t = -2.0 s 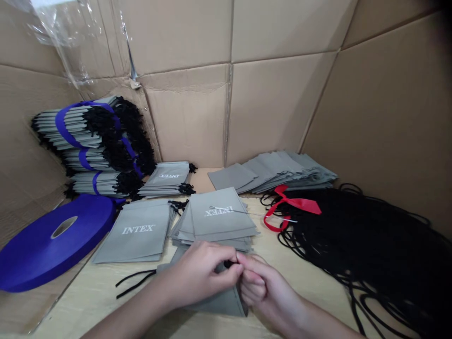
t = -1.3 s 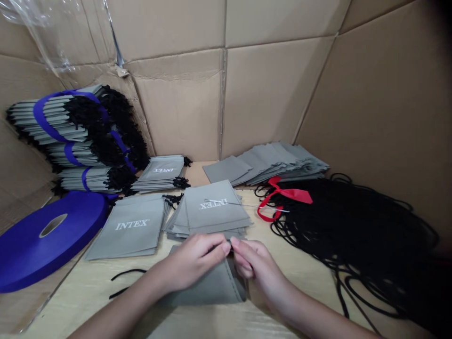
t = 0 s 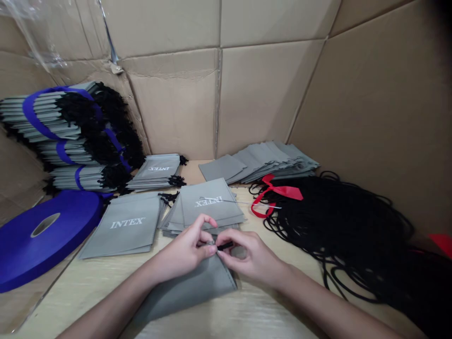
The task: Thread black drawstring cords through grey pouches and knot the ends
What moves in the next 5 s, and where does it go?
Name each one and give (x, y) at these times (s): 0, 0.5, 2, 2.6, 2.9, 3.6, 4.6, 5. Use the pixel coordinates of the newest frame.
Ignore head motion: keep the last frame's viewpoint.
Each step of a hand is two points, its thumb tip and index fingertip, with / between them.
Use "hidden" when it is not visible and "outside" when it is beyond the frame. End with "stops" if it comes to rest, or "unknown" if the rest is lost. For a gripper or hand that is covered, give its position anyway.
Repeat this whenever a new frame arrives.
grey INTEX pouch with black drawstring: (189, 290) (202, 289) (196, 286) (186, 296) (190, 297) (203, 279) (198, 276) (183, 278)
left hand: (219, 246)/(216, 230) (231, 258)/(224, 247) (225, 244)/(215, 251) (227, 250)/(216, 258) (229, 254)/(218, 260) (223, 245)/(216, 254) (223, 245)/(216, 252) (237, 264)/(228, 271)
right hand: (220, 254)/(216, 249) (234, 269)/(236, 269) (228, 230)/(243, 247) (219, 258)/(223, 255) (223, 259)/(227, 264) (231, 243)/(235, 251) (229, 229)/(243, 256) (235, 222)/(231, 237)

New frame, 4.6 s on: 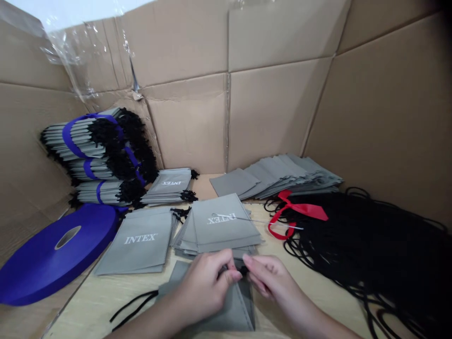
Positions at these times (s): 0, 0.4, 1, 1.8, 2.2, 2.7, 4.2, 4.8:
grey INTEX pouch with black drawstring: (212, 306) (196, 307) outside outside (198, 333) (198, 316) (206, 326) (206, 338)
left hand: (238, 271)/(231, 279) (256, 297)/(247, 304) (171, 190)/(168, 218) (267, 299)/(252, 271) (233, 252)/(229, 260) (226, 248)/(225, 254) (230, 260)/(230, 264) (236, 252)/(234, 276)
right hand: (245, 253)/(262, 286) (251, 245)/(247, 261) (239, 322)/(218, 331) (244, 264)/(254, 281) (255, 234)/(265, 251) (256, 230)/(270, 249) (240, 257)/(253, 279) (237, 264)/(236, 259)

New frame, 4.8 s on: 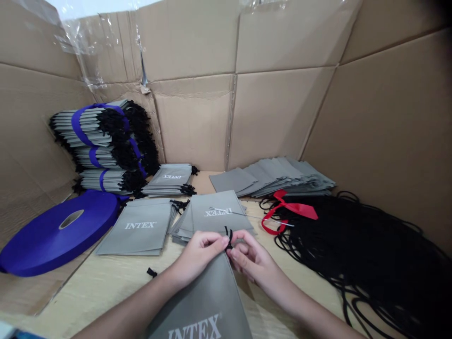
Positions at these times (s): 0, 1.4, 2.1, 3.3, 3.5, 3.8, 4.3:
grey INTEX pouch with black drawstring: (199, 309) (205, 310) (211, 307) (216, 305) (221, 307) (217, 312) (198, 326)
left hand: (230, 238)/(227, 260) (243, 271)/(242, 280) (237, 255)/(238, 269) (232, 257)/(226, 253) (232, 263)/(230, 254) (229, 278)/(230, 262) (227, 274)/(229, 261)
right hand: (230, 249)/(230, 246) (239, 265)/(244, 277) (241, 239)/(250, 257) (240, 261)/(233, 261) (240, 261)/(232, 265) (235, 272)/(230, 277) (233, 267)/(225, 259)

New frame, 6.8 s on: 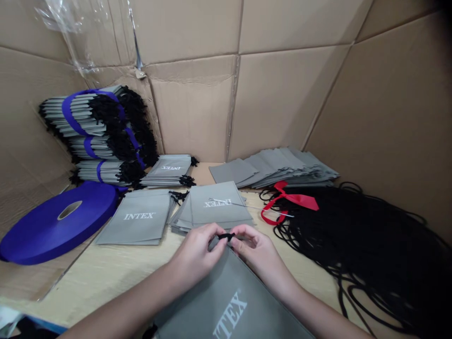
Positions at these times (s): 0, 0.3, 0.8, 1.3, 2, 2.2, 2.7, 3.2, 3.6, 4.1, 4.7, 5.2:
grey INTEX pouch with black drawstring: (225, 303) (225, 304) (228, 311) (230, 313) (231, 309) (229, 313) (229, 316) (232, 313) (218, 307) (207, 311) (212, 310) (197, 310)
left hand: (225, 239)/(228, 239) (227, 243)/(230, 242) (228, 248)/(225, 247) (225, 243)/(220, 245) (223, 244)/(230, 245) (225, 247)/(226, 253) (228, 252)/(230, 253) (229, 255)/(233, 249) (229, 240)/(222, 239) (227, 241)/(217, 245) (229, 245)/(233, 246) (230, 245)/(233, 241)
right hand: (229, 236)/(231, 236) (230, 237)/(230, 239) (234, 237)/(232, 242) (234, 235)/(235, 243) (233, 240)/(233, 236) (234, 243)/(235, 246) (236, 246)/(237, 252) (239, 241)/(241, 242) (233, 237)/(230, 234) (235, 232)/(237, 241) (240, 235)/(244, 250) (240, 234)/(249, 247)

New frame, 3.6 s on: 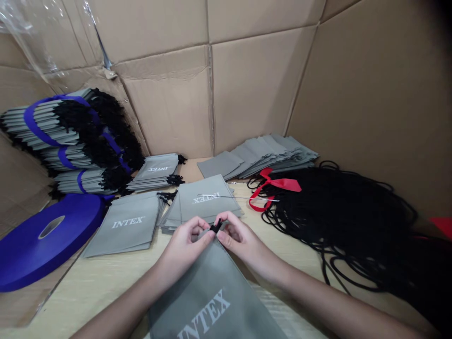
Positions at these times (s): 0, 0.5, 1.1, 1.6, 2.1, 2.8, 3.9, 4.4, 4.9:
grey INTEX pouch with black drawstring: (206, 299) (198, 304) (201, 303) (187, 306) (191, 305) (185, 298) (166, 312) (163, 307) (168, 305)
left hand: (215, 232)/(209, 232) (214, 233)/(206, 239) (215, 237)/(220, 238) (216, 237)/(221, 233) (218, 237)/(223, 241) (211, 236)/(212, 251) (225, 252)/(217, 269) (219, 241)/(211, 258) (219, 240)/(212, 257)
right hand: (217, 229)/(216, 227) (221, 224)/(224, 232) (224, 226)/(231, 240) (225, 225)/(235, 236) (225, 227)/(223, 226) (220, 242)/(218, 238) (227, 243)/(235, 254) (226, 229)/(223, 242) (218, 231)/(228, 251)

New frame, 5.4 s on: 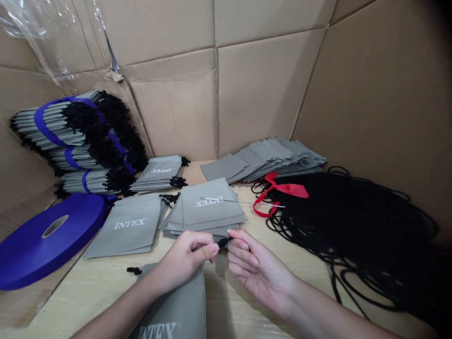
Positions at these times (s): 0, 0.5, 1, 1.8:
grey INTEX pouch with black drawstring: (172, 311) (166, 313) (173, 314) (161, 308)
left hand: (223, 246)/(212, 264) (221, 252)/(211, 272) (226, 255)/(212, 281) (218, 237)/(217, 250)
right hand: (231, 230)/(247, 247) (221, 254)/(224, 246) (223, 264)/(227, 270) (233, 223)/(225, 237)

